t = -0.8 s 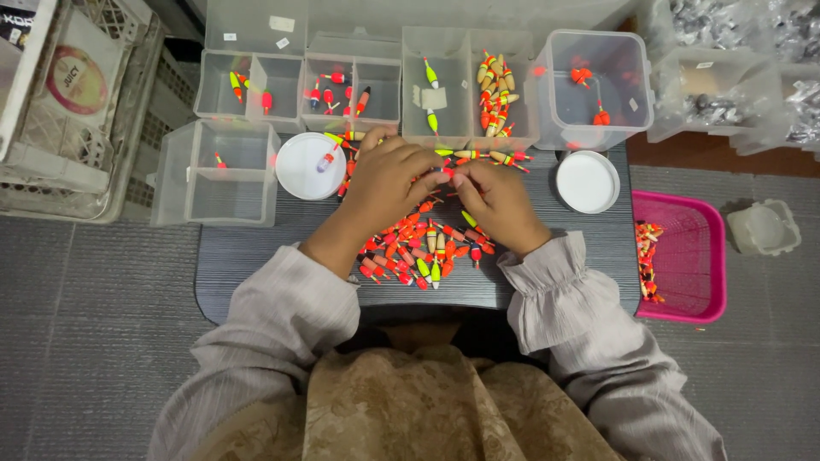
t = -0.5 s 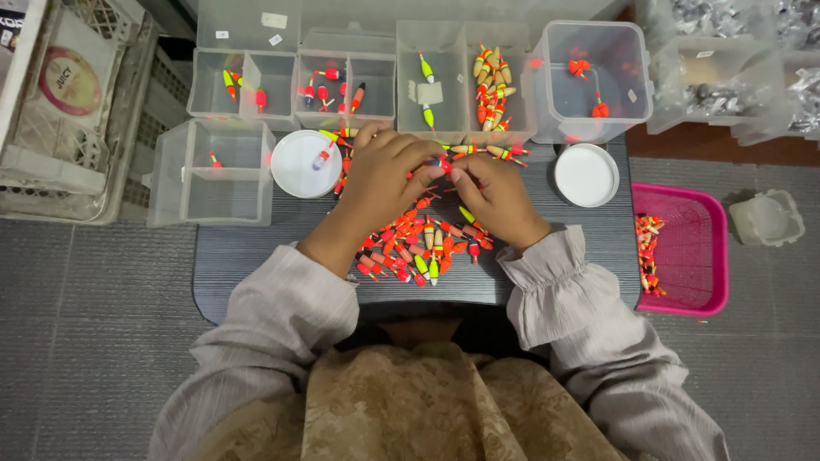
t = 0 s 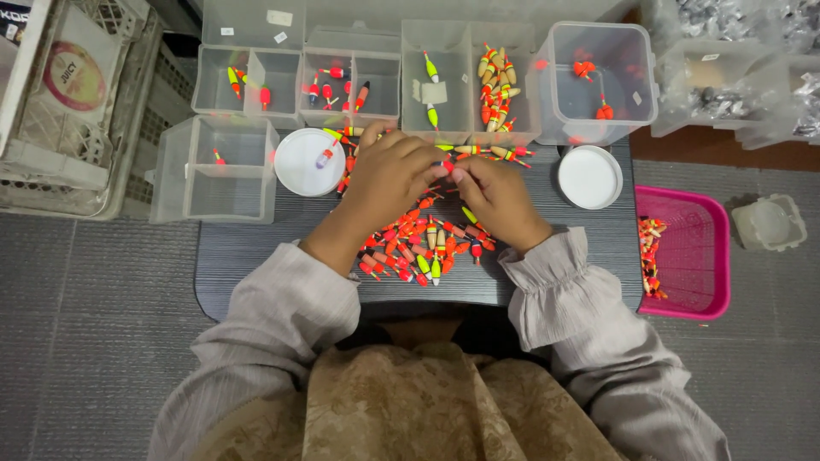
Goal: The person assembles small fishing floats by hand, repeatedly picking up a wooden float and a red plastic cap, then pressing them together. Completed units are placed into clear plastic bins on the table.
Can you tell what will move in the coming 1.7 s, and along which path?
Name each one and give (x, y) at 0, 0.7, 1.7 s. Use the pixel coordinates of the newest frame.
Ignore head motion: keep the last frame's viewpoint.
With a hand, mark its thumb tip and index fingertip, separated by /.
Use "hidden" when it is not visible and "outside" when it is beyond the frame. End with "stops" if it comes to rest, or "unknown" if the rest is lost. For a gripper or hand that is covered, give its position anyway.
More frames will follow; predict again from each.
small red and dark fishing float: (446, 166) (326, 97) (305, 100)
left hand: (446, 170)/(442, 156) (339, 96)/(329, 79) (447, 184)/(442, 175)
right hand: (457, 171)/(451, 176) (497, 153)/(500, 148) (454, 190)/(456, 179)

